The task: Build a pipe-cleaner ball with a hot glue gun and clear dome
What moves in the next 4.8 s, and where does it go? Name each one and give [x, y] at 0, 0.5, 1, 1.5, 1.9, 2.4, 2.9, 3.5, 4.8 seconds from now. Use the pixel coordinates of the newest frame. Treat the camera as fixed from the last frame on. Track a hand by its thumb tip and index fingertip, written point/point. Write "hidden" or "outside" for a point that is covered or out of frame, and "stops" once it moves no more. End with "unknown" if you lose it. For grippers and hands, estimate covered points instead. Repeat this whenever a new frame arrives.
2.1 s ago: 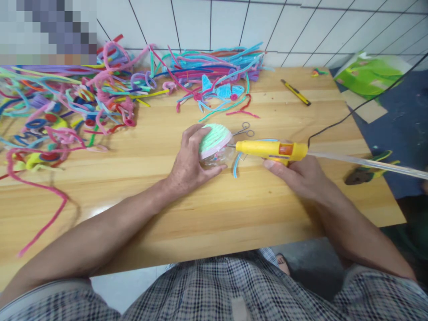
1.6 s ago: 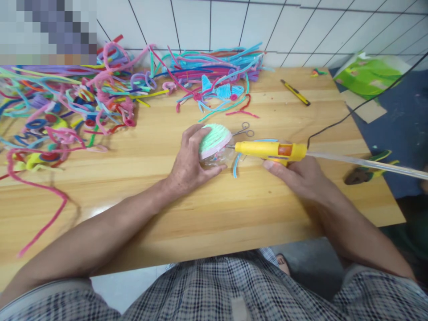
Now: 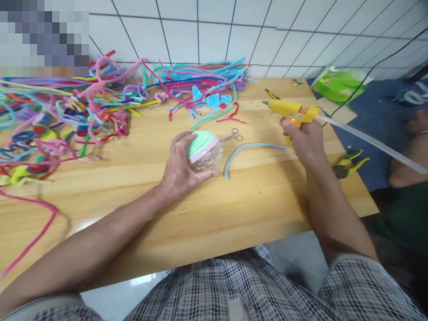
yellow hot glue gun: [294, 112] [287, 121] stops
light blue pipe cleaner: [249, 145] [249, 145] [249, 145] [241, 139] [250, 140] [224, 131] stops
left hand: [219, 175]/[197, 135] [213, 165]/[199, 136] [213, 165]/[198, 136] [213, 158]/[191, 135] [214, 159]/[198, 133] [214, 159]/[198, 133] [214, 161]/[199, 133] [203, 156]/[199, 136] [199, 151]/[195, 138]
right hand: [282, 120]/[282, 124] [283, 131]/[294, 133] [242, 167]/[247, 171] [234, 169]/[238, 173] [222, 161]/[230, 153] [201, 143]/[209, 139] [199, 144]/[208, 142] [200, 145]/[208, 142] [205, 144]/[211, 140]

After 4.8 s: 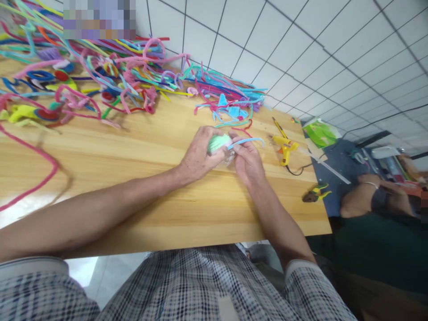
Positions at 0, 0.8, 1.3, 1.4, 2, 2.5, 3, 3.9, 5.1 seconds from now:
light blue pipe cleaner: [244, 141] [248, 135] [248, 135] [249, 136] [250, 137] [250, 136] [249, 137] [254, 139] [255, 141]
left hand: [221, 149]/[222, 137] [218, 145]/[214, 134] [218, 143]/[214, 135] [218, 141]/[214, 134] [219, 134]/[211, 126] [219, 99]/[204, 116] [202, 84]/[192, 116] [222, 152]/[219, 134] [219, 147]/[220, 135]
right hand: [232, 145]/[234, 142] [226, 154]/[231, 144] [221, 155]/[224, 142] [221, 154]/[223, 141] [221, 154]/[224, 140] [221, 154]/[225, 141] [222, 154]/[226, 141] [221, 155]/[225, 142] [220, 160]/[223, 144]

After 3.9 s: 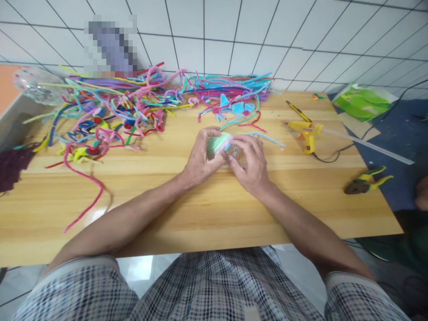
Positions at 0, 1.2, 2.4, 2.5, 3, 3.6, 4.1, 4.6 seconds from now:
right hand: [225, 156]/[226, 143] [225, 162]/[224, 146] [225, 163]/[226, 140] [225, 163]/[225, 141] [222, 164]/[222, 145] stops

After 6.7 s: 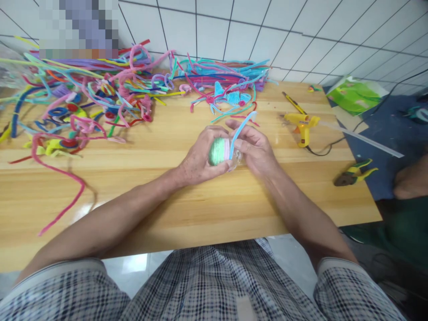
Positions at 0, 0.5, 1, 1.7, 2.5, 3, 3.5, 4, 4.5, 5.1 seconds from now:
light blue pipe cleaner: [237, 132] [238, 135] [238, 136] [242, 135] [242, 137] [241, 136] [244, 131] stops
left hand: [233, 165]/[230, 140] [237, 169]/[233, 143] [234, 174]/[236, 144] [240, 174]/[238, 138] [235, 170]/[239, 139] [239, 169]/[236, 133] [234, 170]/[233, 134] [239, 165]/[232, 132] [237, 169]/[234, 135] [230, 158]/[235, 138]

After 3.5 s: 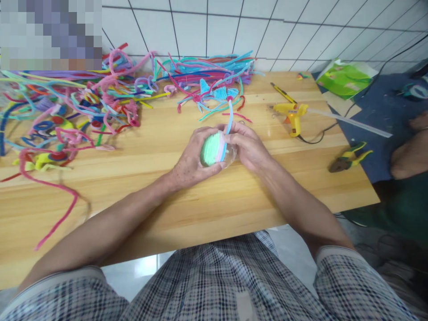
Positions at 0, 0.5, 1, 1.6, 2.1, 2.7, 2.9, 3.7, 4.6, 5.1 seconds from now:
left hand: [224, 167]/[219, 131] [227, 161]/[219, 129] [226, 165]/[220, 131] [217, 155]/[221, 135] [213, 156]/[218, 137] [214, 156]/[217, 140] [216, 154]/[220, 139] [226, 163]/[225, 132] [225, 162]/[216, 126] [226, 158]/[215, 129]
right hand: [221, 138]/[220, 130] [219, 142]/[217, 130] [221, 138]/[224, 133] [218, 143]/[218, 132] [215, 145]/[215, 129] [212, 148]/[214, 129] [213, 146]/[214, 128] [217, 140]/[221, 135] [219, 136]/[223, 130] [217, 136]/[221, 132]

